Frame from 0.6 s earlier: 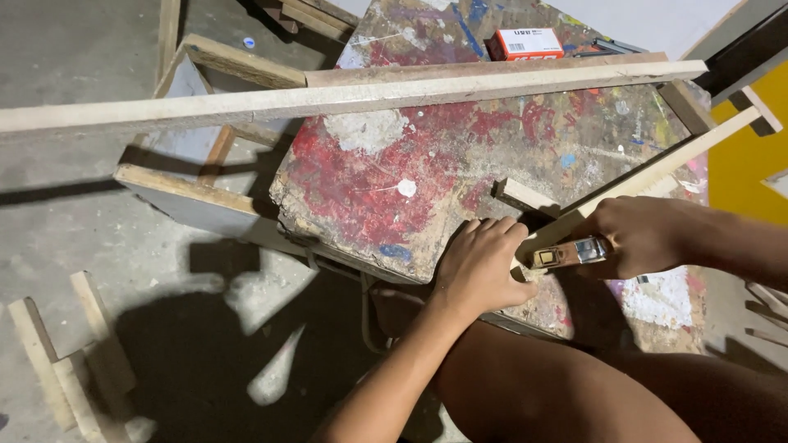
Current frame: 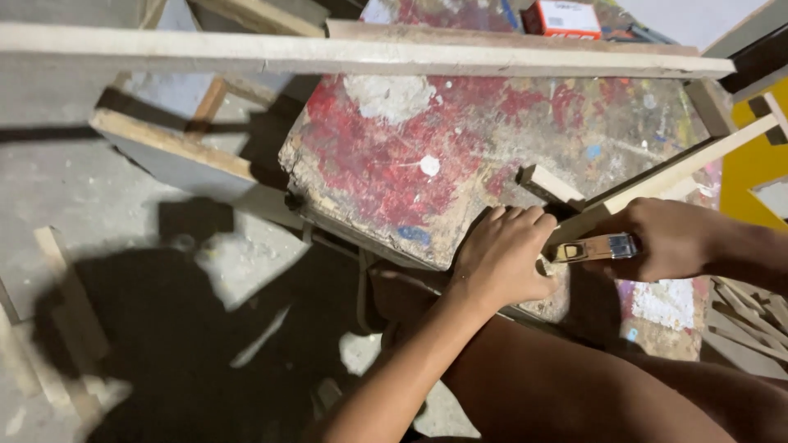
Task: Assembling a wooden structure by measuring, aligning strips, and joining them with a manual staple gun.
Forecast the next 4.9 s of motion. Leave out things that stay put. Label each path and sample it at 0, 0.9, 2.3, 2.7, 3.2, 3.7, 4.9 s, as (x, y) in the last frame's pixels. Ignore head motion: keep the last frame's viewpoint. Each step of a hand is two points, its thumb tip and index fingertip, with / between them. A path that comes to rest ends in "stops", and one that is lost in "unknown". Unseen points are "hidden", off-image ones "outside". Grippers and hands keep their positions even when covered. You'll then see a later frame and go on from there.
chrome manual staple gun: (596, 249) (601, 250) (596, 248) (591, 249) (598, 244) (599, 244) (605, 273)
pale wooden strip with short crosspieces: (662, 180) (678, 186) (687, 176) (671, 181) (657, 176) (645, 190) (680, 187)
left hand: (542, 270)/(539, 240) (553, 276)/(544, 224) (540, 277)/(539, 235) (536, 277)/(532, 244) (537, 278)/(533, 239) (530, 276)/(531, 234) (542, 289)/(540, 235)
right hand: (609, 272)/(603, 266) (625, 272)/(612, 251) (626, 270)/(587, 248) (623, 260)/(604, 246) (620, 264)/(601, 242) (615, 266)/(604, 241) (662, 282)/(625, 257)

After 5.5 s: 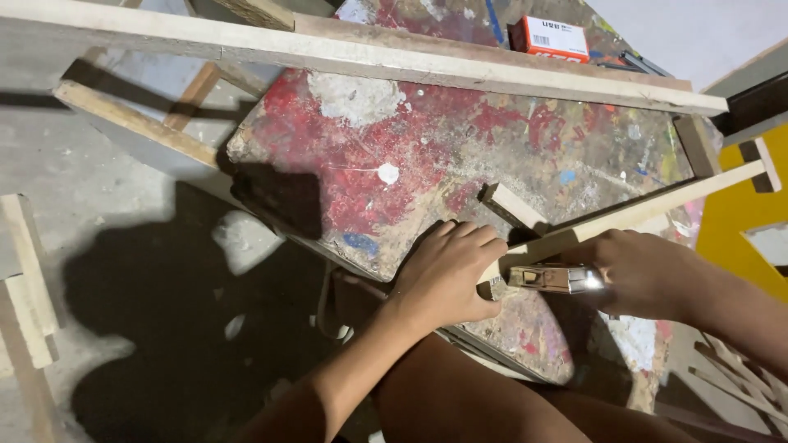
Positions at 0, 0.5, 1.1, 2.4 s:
pale wooden strip with short crosspieces: (633, 214) (625, 209) (607, 198) (620, 225)
left hand: (490, 303)/(495, 258) (491, 306)/(500, 253) (496, 296)/(502, 252) (480, 289)/(490, 237)
right hand: (575, 290)/(551, 260) (569, 296)/(561, 272) (594, 296)/(549, 259) (600, 293)/(562, 259)

